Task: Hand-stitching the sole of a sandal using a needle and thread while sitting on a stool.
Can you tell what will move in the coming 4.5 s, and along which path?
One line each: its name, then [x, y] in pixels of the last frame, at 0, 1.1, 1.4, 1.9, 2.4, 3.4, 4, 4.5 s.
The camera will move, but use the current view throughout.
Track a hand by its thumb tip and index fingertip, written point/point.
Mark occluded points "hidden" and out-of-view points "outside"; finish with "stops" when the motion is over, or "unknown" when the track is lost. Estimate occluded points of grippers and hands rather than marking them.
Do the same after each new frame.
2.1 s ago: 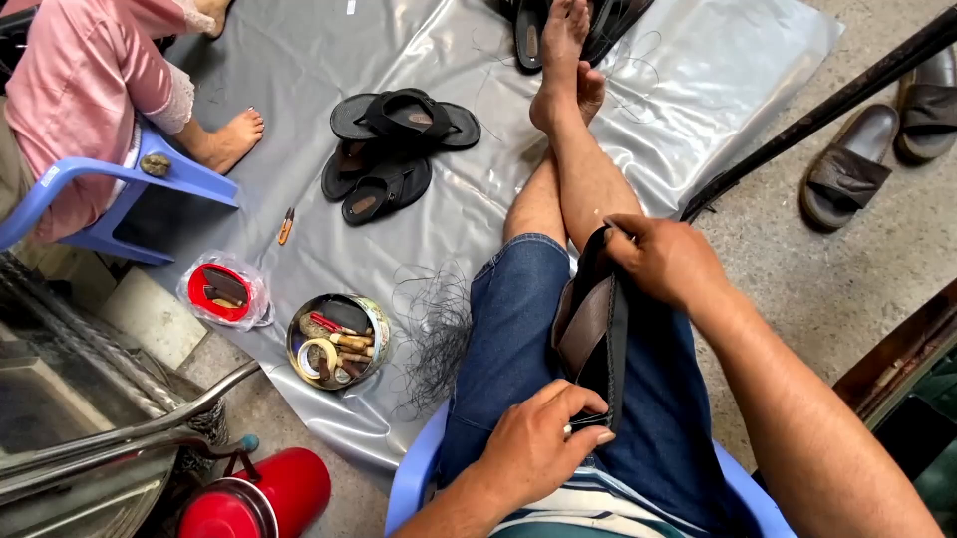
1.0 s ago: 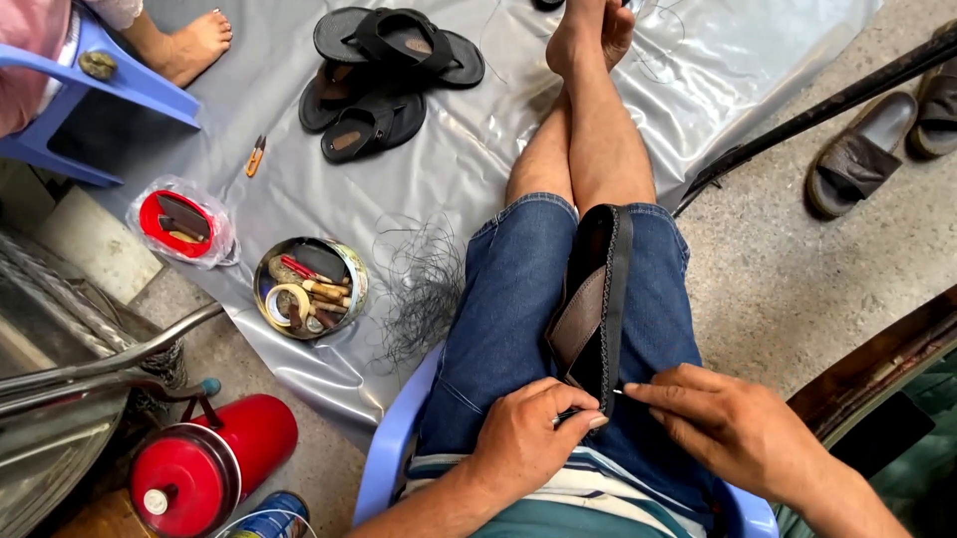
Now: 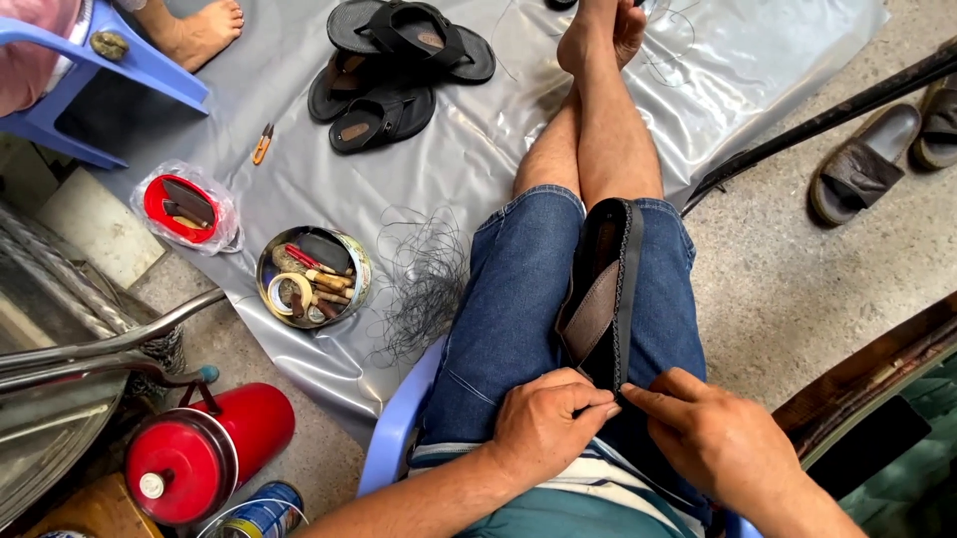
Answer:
stitching awl needle: [625, 393] [621, 389] [619, 387] [685, 389] [688, 403] [942, 346] [659, 399] [665, 407]
stitching thread: hidden [588, 409] [610, 400] [649, 389] [633, 398] [667, 376] [620, 389] [614, 397]
left hand: [616, 407]/[612, 397] [563, 413]/[563, 421] [613, 404]/[616, 402] [599, 387]/[628, 365] [582, 423]/[610, 371] [568, 397]/[573, 386] [582, 414]/[604, 408] [593, 415]/[598, 369]
right hand: [650, 421]/[624, 387] [638, 416]/[618, 388] [644, 417]/[617, 386] [727, 429]/[687, 382] [649, 404]/[647, 408] outside/[927, 313] [625, 395]/[620, 394] [626, 409]/[629, 413]

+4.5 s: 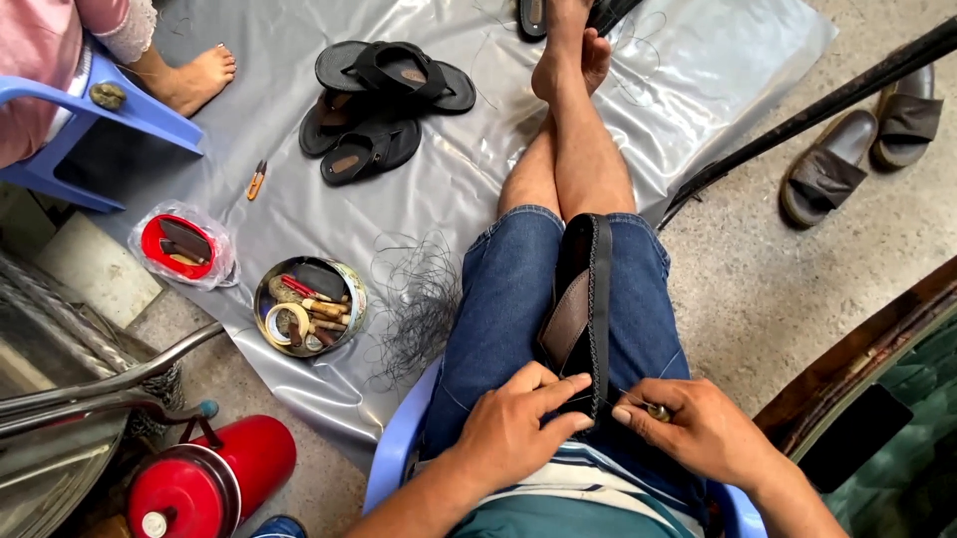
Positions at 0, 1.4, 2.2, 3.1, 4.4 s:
stitching awl needle: [652, 409] [612, 389] [607, 387] [605, 387] [670, 369]
stitching thread: [604, 403] hidden hidden [595, 390] [593, 383]
left hand: [584, 421]/[587, 377] [605, 404]/[600, 395] [598, 403]/[596, 395] [578, 399]/[611, 367] [558, 381]/[568, 376]
right hand: [616, 414]/[620, 418] [640, 414]/[615, 383] [625, 404]/[607, 382] [627, 414]/[603, 387] [629, 369]/[628, 371]

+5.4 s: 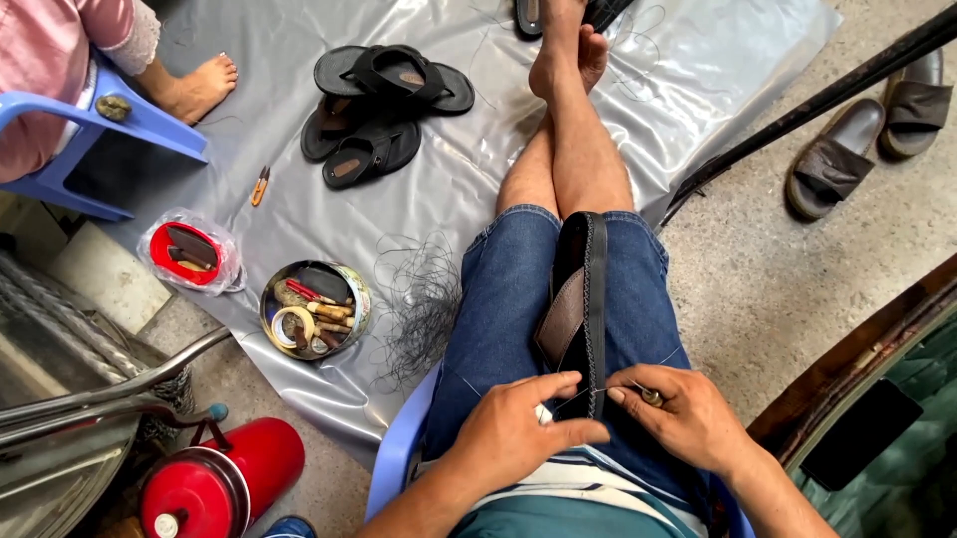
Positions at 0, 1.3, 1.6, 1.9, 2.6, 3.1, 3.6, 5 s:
stitching awl needle: [648, 395] [606, 379] [608, 378] [612, 377] [606, 377] [605, 378] [624, 380] [869, 327]
stitching thread: [595, 390] [586, 392] hidden hidden hidden [597, 391] [609, 381] [629, 360]
left hand: [602, 435]/[580, 374] [592, 408]/[583, 379] [597, 397]/[593, 388] [602, 392]/[600, 386] [593, 396]/[593, 385] [593, 399]/[599, 393] [588, 376]/[608, 357] [563, 398]/[573, 401]
right hand: [613, 393]/[607, 390] [647, 397]/[604, 379] [642, 400]/[608, 376] [633, 402]/[613, 375] [625, 396]/[605, 373] [628, 401]/[602, 373] [673, 422]/[629, 378] [845, 285]/[862, 263]

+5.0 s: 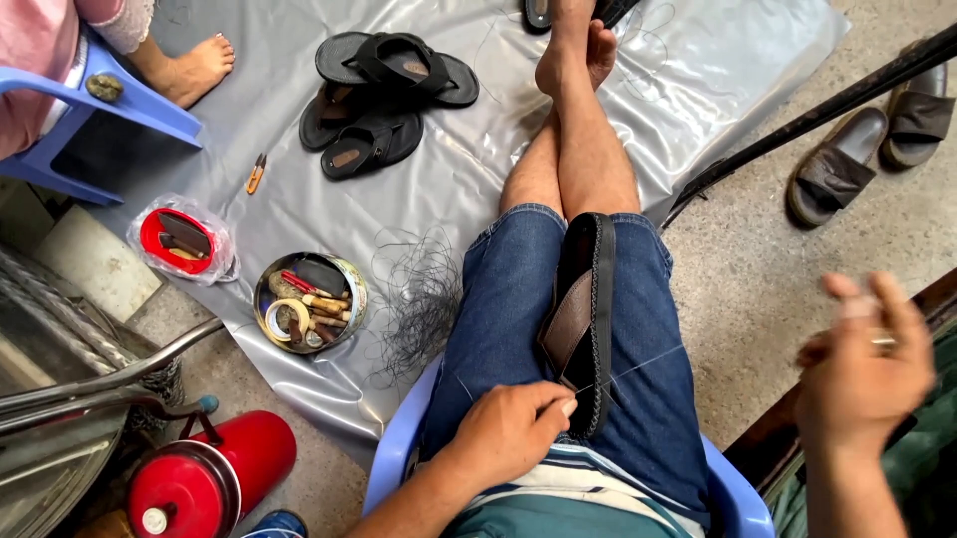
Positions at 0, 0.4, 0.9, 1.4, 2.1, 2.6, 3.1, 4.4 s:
stitching awl needle: [879, 342] [644, 383] [658, 396] [647, 364] [612, 377] [615, 375] [612, 374] [664, 371]
stitching thread: [636, 368] [616, 388] [603, 395] [508, 363] [594, 390] hidden hidden [635, 376]
left hand: [568, 404]/[577, 407] [567, 469]/[589, 479] [577, 407]/[587, 375] [286, 315]/[291, 310] [597, 396]/[592, 387] [607, 395]/[605, 385] [601, 391]/[602, 383] [592, 379]/[613, 350]
right hand: [857, 299]/[874, 277] [623, 385]/[620, 383] [623, 404]/[626, 405] [669, 389]/[633, 361] [645, 396]/[607, 376] [642, 398]/[615, 374] [628, 389]/[611, 372] [715, 409]/[669, 364]

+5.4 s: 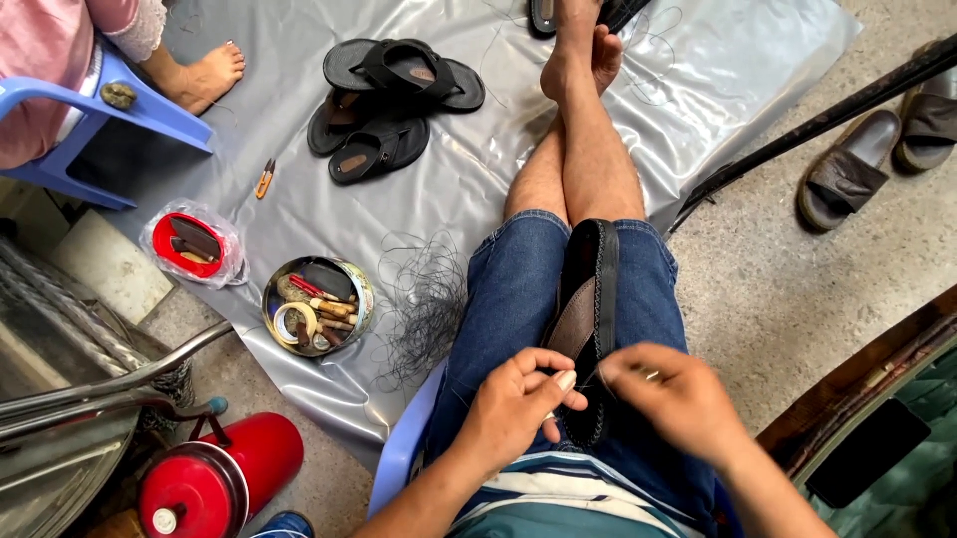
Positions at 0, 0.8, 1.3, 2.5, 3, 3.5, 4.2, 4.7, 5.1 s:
stitching awl needle: [648, 374] [654, 387] [661, 394] [613, 376] [619, 376] [614, 374] [614, 377] [612, 378] [682, 389]
stitching thread: [589, 378] [614, 393] [609, 390] [594, 390] hidden hidden [598, 389] [603, 382] [626, 381]
left hand: [570, 376]/[573, 373] [574, 486]/[591, 501] [582, 408]/[592, 381] [599, 401]/[588, 382] [611, 396]/[610, 385] [606, 395]/[605, 386] [592, 392]/[608, 381] [587, 384]/[615, 353] [587, 391]/[599, 353]
right hand: [608, 373]/[602, 374] [632, 386]/[622, 379] [634, 398]/[620, 384] [653, 395]/[612, 374] [648, 396]/[620, 373] [636, 390]/[613, 373] [635, 397]/[613, 378] [655, 419]/[613, 376] [644, 395]/[638, 395]

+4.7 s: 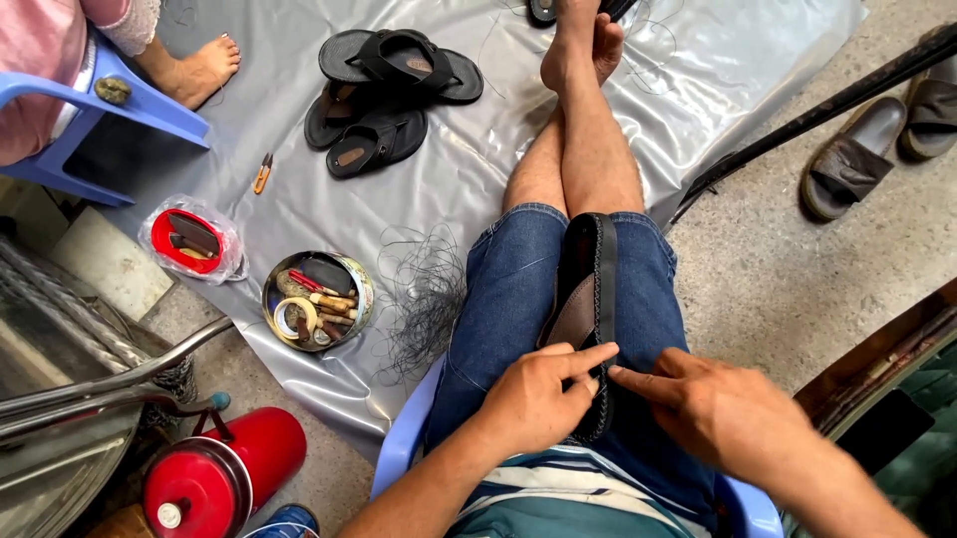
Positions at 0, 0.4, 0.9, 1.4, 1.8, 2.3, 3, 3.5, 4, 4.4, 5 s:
stitching awl needle: [612, 372] [683, 383] [642, 378] [801, 332] [637, 373] [652, 376] [641, 339] [610, 365] stops
stitching thread: [603, 377] [626, 375] [585, 383] [616, 372] [587, 379] [602, 374] [528, 360] [580, 373] [595, 378] hidden hidden
left hand: [586, 378]/[615, 347] [586, 385]/[598, 348] [565, 415]/[574, 370] [558, 386]/[567, 389] [558, 412]/[568, 401] [608, 413]/[586, 356] [426, 324]/[448, 320] [568, 380]/[558, 358] [604, 389]/[600, 376] [613, 382]/[611, 374] [611, 381]/[610, 375]
right hand: [655, 412]/[612, 370] [644, 389]/[638, 388] [619, 382]/[600, 396] [835, 256]/[846, 265] [622, 381]/[618, 348] [621, 376]/[612, 373] [664, 364]/[628, 335] [652, 382]/[610, 363] [652, 378]/[611, 362] [652, 381]/[619, 360] [641, 376]/[617, 362]

